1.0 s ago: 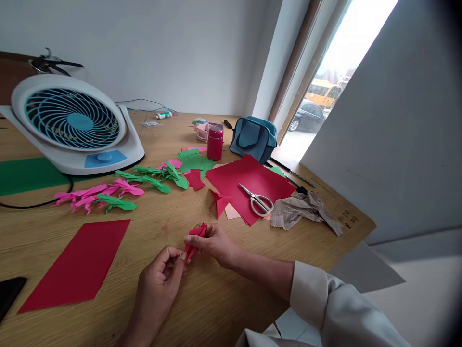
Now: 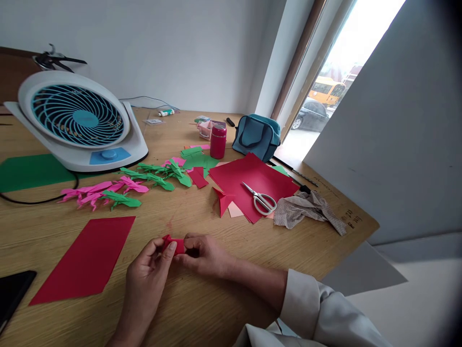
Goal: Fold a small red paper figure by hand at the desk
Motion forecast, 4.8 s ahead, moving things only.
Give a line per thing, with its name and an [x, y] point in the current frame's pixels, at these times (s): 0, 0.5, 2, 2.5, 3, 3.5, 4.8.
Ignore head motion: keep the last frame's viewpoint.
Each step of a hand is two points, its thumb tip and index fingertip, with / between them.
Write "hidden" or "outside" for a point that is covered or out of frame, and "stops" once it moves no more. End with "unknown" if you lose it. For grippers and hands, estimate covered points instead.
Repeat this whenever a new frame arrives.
small folded red paper figure: [175, 246] [178, 253] [181, 250] [171, 250] [175, 241] [174, 240] [190, 252]
left hand: [177, 243]/[173, 244] [178, 244]/[175, 253] [183, 242]/[177, 255] [170, 237]/[164, 248] [177, 242]/[169, 256] [176, 242]/[169, 252] [192, 252]/[183, 273]
right hand: [169, 263]/[186, 263] [175, 260]/[189, 266] [174, 261]/[182, 267] [174, 263]/[178, 276] [174, 257]/[187, 267] [177, 255]/[182, 267] [184, 249]/[187, 253]

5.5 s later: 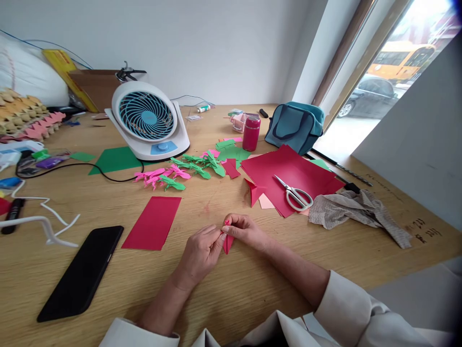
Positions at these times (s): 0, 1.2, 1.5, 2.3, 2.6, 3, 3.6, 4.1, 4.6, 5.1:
small folded red paper figure: [228, 237] [230, 222] [232, 222] [235, 213] [232, 210] [229, 207] [224, 218] stops
left hand: [224, 235]/[222, 247] [227, 231]/[220, 244] [228, 233]/[223, 246] [232, 223]/[232, 234] [228, 222]/[229, 233] [228, 221]/[225, 232] [221, 218]/[219, 227] [220, 217]/[217, 229] stops
right hand: [222, 228]/[227, 231] [232, 212]/[236, 223] [233, 211]/[236, 221] [235, 208]/[238, 222] [232, 210]/[234, 222] [228, 212]/[233, 223] [224, 227]/[233, 234] [228, 222]/[231, 222] [233, 228]/[224, 219] [233, 225]/[226, 217]

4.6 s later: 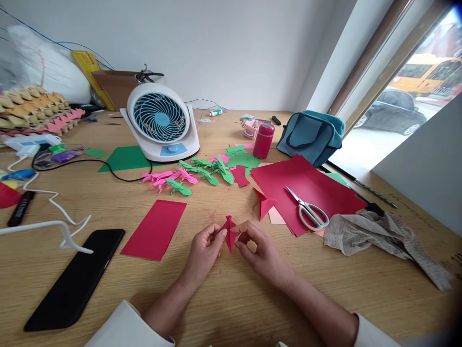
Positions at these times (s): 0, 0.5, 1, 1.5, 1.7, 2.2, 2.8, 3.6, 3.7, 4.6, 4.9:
small folded red paper figure: [230, 232] [230, 231] [231, 231] [232, 229] [233, 228] [233, 230] [232, 233] [232, 236] [233, 235] [232, 250] [229, 251]
left hand: [227, 230]/[224, 240] [225, 227]/[225, 241] [224, 231]/[228, 239] [227, 231]/[233, 233] [229, 231]/[230, 222] [227, 238]/[231, 225] [229, 232]/[229, 229] [232, 237]/[232, 232] [229, 238]/[231, 231] [236, 238]/[230, 242] [236, 240]/[233, 238]
right hand: [240, 243]/[232, 234] [241, 240]/[233, 231] [241, 238]/[235, 233] [241, 234]/[238, 232] [242, 233]/[239, 232] [240, 237]/[235, 228] [237, 240]/[235, 232] [239, 233]/[241, 235] [240, 232]/[242, 235] [239, 244]/[236, 245] [238, 247]/[236, 248]

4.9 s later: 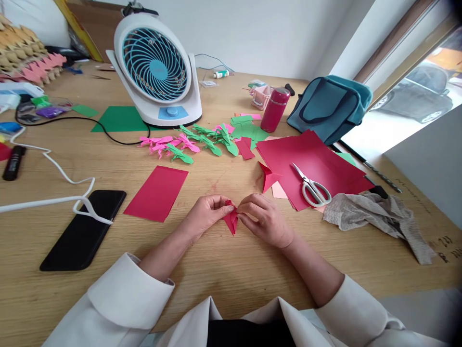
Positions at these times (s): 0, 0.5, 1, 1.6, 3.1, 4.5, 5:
left hand: [238, 208]/[235, 207] [236, 208]/[238, 205] [237, 210]/[239, 204] [234, 205]/[234, 205] [234, 217]/[240, 218] [226, 221]/[243, 212] [227, 222]/[244, 213]
right hand: [240, 215]/[237, 215] [236, 209]/[240, 212] [236, 206]/[242, 206] [238, 205]/[240, 209] [244, 211]/[247, 217] [250, 223]/[237, 217] [251, 224]/[240, 223]

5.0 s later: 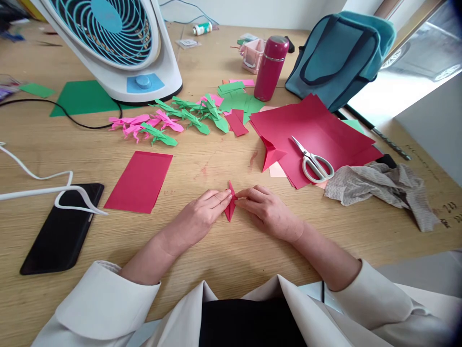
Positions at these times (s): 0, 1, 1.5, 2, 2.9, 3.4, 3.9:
left hand: [219, 208]/[237, 197] [212, 211]/[238, 202] [213, 215]/[236, 207] [216, 219]/[237, 212] [216, 220]/[237, 206] [220, 218]/[239, 208] [213, 225]/[236, 220]
right hand: [245, 208]/[233, 208] [245, 202]/[233, 203] [245, 202]/[233, 205] [244, 201]/[234, 204] [246, 199]/[235, 202] stops

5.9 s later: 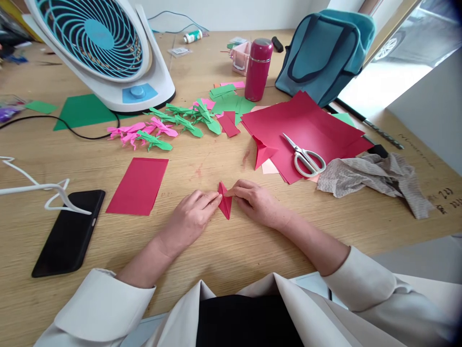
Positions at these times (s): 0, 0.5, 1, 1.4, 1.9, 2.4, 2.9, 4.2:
small folded red paper figure: [225, 200] [225, 201] [225, 201] [225, 201] [224, 202] [222, 206] [216, 204] [218, 204]
left hand: [211, 208]/[225, 198] [208, 211]/[222, 200] [206, 206]/[228, 202] [207, 206]/[225, 205] [205, 204]/[223, 197] [218, 213]/[222, 200] [219, 224]/[221, 207] [215, 227]/[210, 203]
right hand: [237, 198]/[224, 200] [233, 197]/[218, 196] [231, 197]/[217, 195] [233, 198]/[218, 196] [232, 198]/[217, 195] [232, 205]/[227, 205] [232, 211]/[227, 209] [233, 211]/[225, 204]

